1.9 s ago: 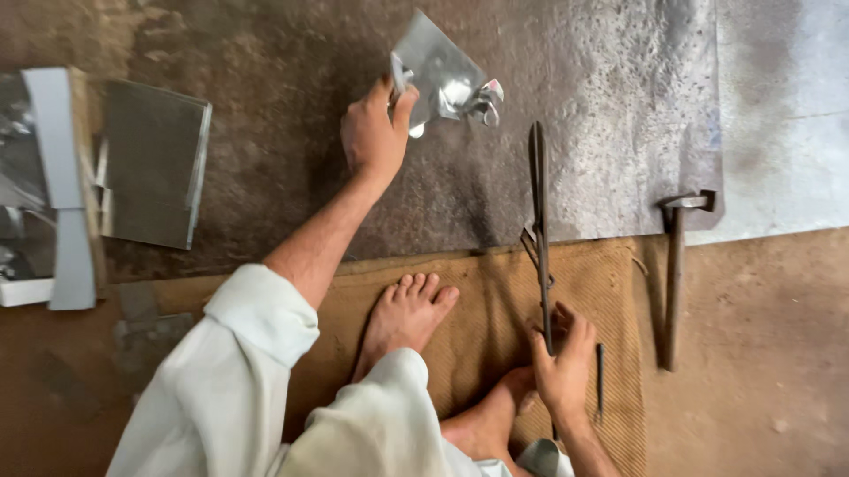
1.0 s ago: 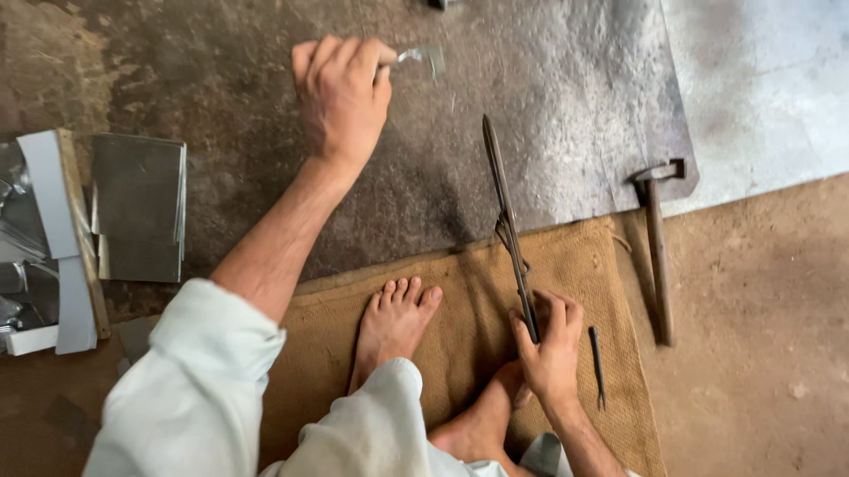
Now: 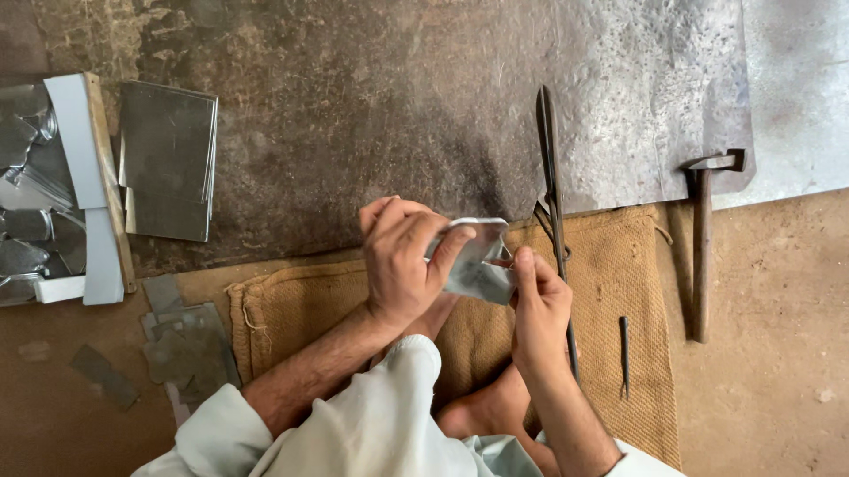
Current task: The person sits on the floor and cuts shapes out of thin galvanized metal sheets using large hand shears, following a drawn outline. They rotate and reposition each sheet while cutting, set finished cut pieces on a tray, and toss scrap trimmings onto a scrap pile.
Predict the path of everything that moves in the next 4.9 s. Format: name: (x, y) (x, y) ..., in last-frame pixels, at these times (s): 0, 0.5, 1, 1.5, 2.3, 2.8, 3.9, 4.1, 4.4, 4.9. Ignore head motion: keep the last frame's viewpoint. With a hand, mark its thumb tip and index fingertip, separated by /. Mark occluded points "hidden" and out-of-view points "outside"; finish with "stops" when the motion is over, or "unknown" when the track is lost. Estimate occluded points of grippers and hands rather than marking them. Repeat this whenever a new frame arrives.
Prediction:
shaped metal cutout with lobed centre: (475, 260) (474, 280) (492, 294) (503, 279) (491, 265) (508, 192) (500, 152) (502, 154) (501, 155) (513, 117)
left hand: (475, 238)/(451, 234) (458, 232)/(453, 232) (460, 261)/(465, 250) (475, 279)/(455, 277) (448, 323)/(463, 251) (507, 229)/(517, 240) (529, 189)/(541, 187) (529, 191)/(540, 191) (527, 191)/(541, 196) (536, 152)/(535, 162)
right hand: (523, 255)/(500, 264) (492, 278)/(491, 284) (520, 293)/(527, 295) (533, 277)/(533, 275) (545, 299)/(542, 283) (582, 281)/(595, 262) (564, 319)/(550, 313) (563, 321)/(549, 318) (558, 323)/(557, 328) (567, 323)/(558, 313)

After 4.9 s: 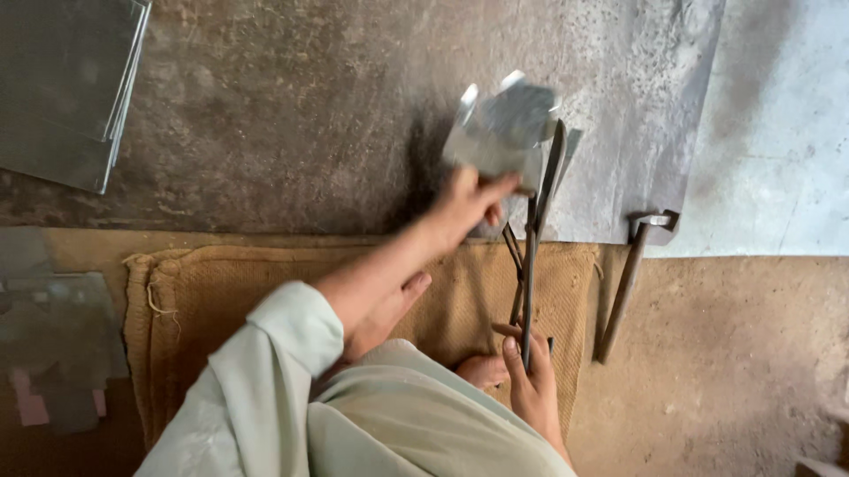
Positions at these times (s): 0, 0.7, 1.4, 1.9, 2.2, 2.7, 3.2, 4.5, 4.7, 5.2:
shaped metal cutout with lobed centre: (504, 133) (602, 143) (591, 151) (587, 152) (585, 152) (476, 106) (454, 190) (369, 152) (417, 182) (515, 232)
left hand: (521, 176)/(511, 181) (545, 163)/(537, 157) (535, 167)/(527, 161) (531, 184)/(533, 171) (529, 182)/(526, 170) (477, 161)/(481, 170) (437, 231)/(436, 221) (380, 208)/(330, 128) (409, 236)/(388, 160) (460, 254)/(463, 243)
right hand: (509, 342)/(500, 329) (506, 344)/(498, 333) (498, 345)/(496, 339) (503, 345)/(489, 333) (497, 346)/(489, 352) (522, 303)/(534, 288) (447, 255)/(451, 244) (512, 140)/(524, 121) (481, 220)/(473, 208) (577, 293)/(578, 266)

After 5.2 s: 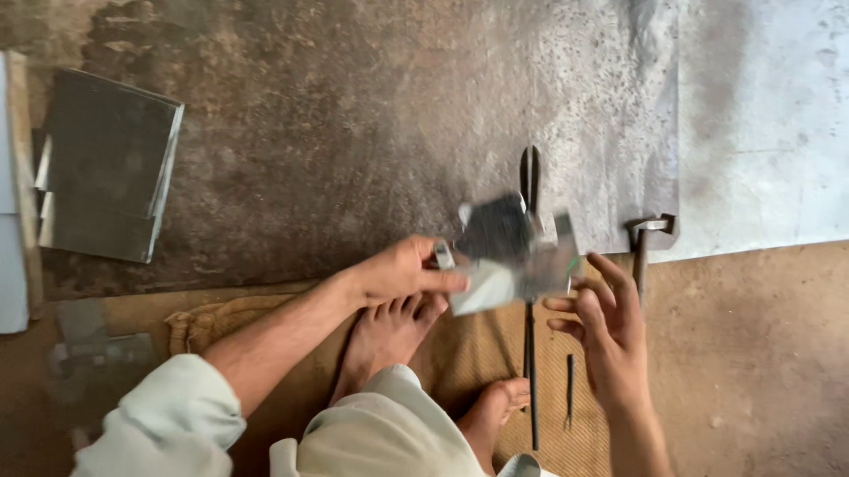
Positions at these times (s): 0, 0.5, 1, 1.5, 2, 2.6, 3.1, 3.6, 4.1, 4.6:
shaped metal cutout with lobed centre: (511, 254) (499, 158) (493, 166) (494, 166) (576, 165) (592, 195) (597, 202) (593, 199) (454, 160) (340, 217)
large hand shears: (529, 298) (535, 266) (532, 268) (528, 271) (533, 263) (530, 269) (532, 269) (530, 270) (504, 246) (504, 246)
left hand: (461, 280)/(465, 270) (512, 203)/(510, 200) (511, 214)/(502, 207) (510, 222)/(508, 223) (517, 197)/(531, 161) (521, 208)/(551, 181) (527, 215)/(548, 187) (523, 214)/(544, 185) (442, 226)/(435, 193) (332, 274)/(325, 260)
right hand: (578, 304)/(577, 279) (515, 375)/(529, 354) (506, 367)/(508, 358) (514, 358)/(512, 360) (525, 369)/(514, 365) (514, 369)/(512, 364) (519, 365)/(507, 352) (522, 368)/(511, 361) (473, 259)/(486, 253) (369, 286)/(385, 280)

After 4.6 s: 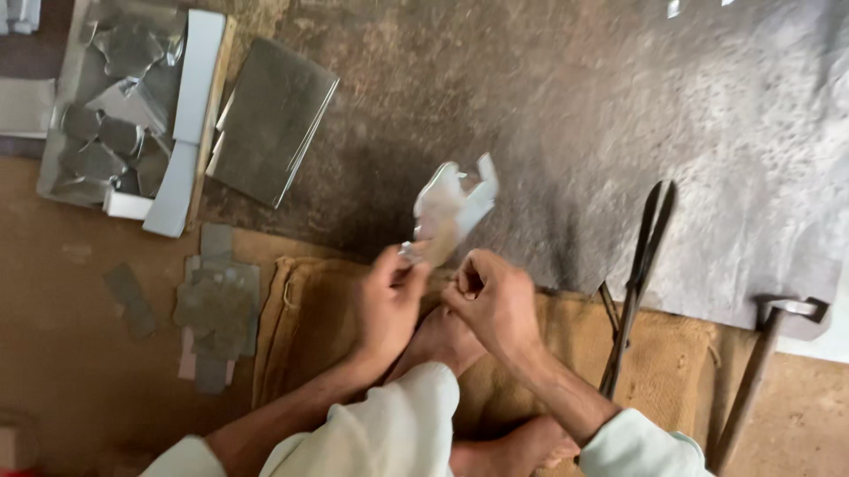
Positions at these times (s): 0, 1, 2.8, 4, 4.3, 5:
shaped metal cutout with lobed centre: (448, 212) (454, 225) (130, 41) (130, 41) (130, 41) hidden
rectangular metal sheet: (273, 122) (273, 122) (280, 113) (476, 269) (465, 285) (673, 335)
left hand: (426, 263)/(423, 249) (389, 235)/(389, 217) (254, 133)/(253, 147) (455, 291)/(496, 195) (461, 301)/(496, 200) (554, 307)/(609, 282)
right hand: (458, 285)/(475, 283) (486, 265)/(501, 224) (593, 287)/(618, 260) (447, 347)/(490, 240) (446, 367)/(481, 246) (644, 349)/(759, 338)

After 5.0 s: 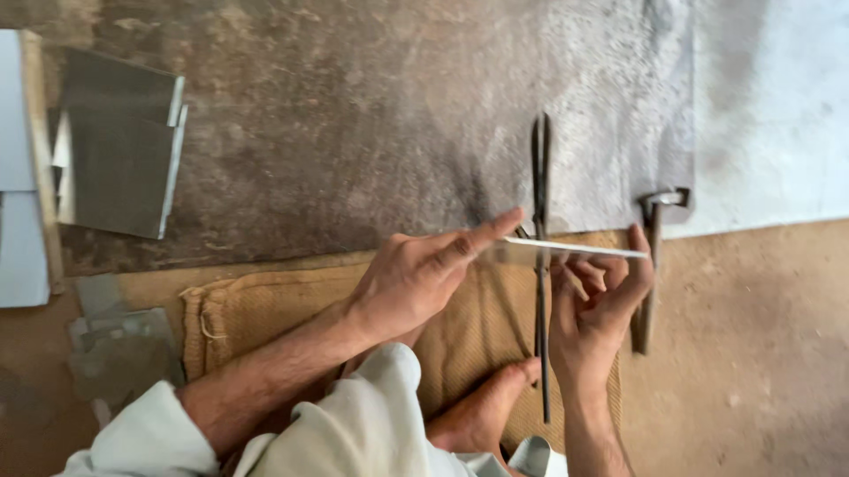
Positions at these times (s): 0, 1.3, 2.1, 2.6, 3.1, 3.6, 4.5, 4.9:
large hand shears: (541, 258) (541, 258) (530, 244) (528, 236) (528, 235) (531, 234) (540, 214) (537, 227)
rectangular metal sheet: (573, 248) (548, 229) (471, 70) (503, 136) (511, 137) (511, 136) (600, 168) (595, 167)
left hand: (471, 254)/(505, 214) (485, 236)/(493, 166) (434, 100)/(403, 35) (461, 159)/(439, 103) (465, 158)/(442, 96) (475, 144)/(453, 87) (685, 139)/(668, 107) (674, 141)/(631, 131)
right hand: (556, 268)/(639, 230) (528, 303)/(575, 237) (522, 307)/(545, 267) (525, 306)/(544, 274) (519, 295)/(529, 295) (521, 292)/(530, 296) (509, 260)/(537, 260) (516, 325)/(525, 339)

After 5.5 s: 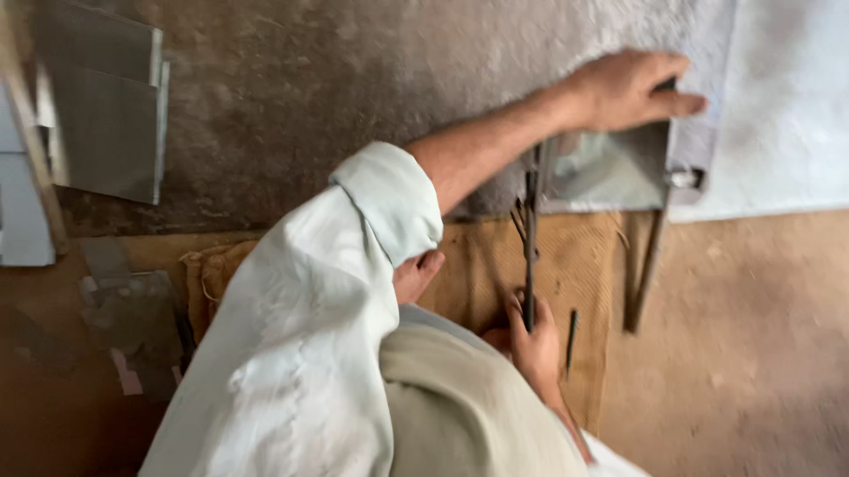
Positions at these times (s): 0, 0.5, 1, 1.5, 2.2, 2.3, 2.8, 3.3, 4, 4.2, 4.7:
large hand shears: (532, 225) (533, 220) (534, 219) (537, 222) (536, 217) (537, 211) (541, 207) (549, 219) (543, 213) stops
rectangular metal sheet: (605, 152) (605, 156) (608, 173) (615, 175) (600, 149) (580, 111) (570, 112) (570, 119) (558, 129) stops
left hand: (699, 105)/(655, 98) (692, 116)/(650, 112) (705, 142)/(665, 131) (705, 139)/(671, 133) (666, 90)/(645, 97) (559, 36)/(556, 59) (544, 69)/(533, 34) (541, 84)/(545, 62) (533, 86)/(543, 66) (531, 90)/(536, 73) (533, 88)/(546, 71)
right hand: (514, 299)/(523, 296) (515, 309)/(527, 296) (522, 304)/(528, 303) (515, 305)/(522, 296) (519, 310)/(524, 300) (519, 311)/(526, 304) (517, 312)/(524, 303) (525, 327)/(535, 297) (524, 319)/(534, 295) (522, 314)/(526, 300) (520, 309)/(525, 298)

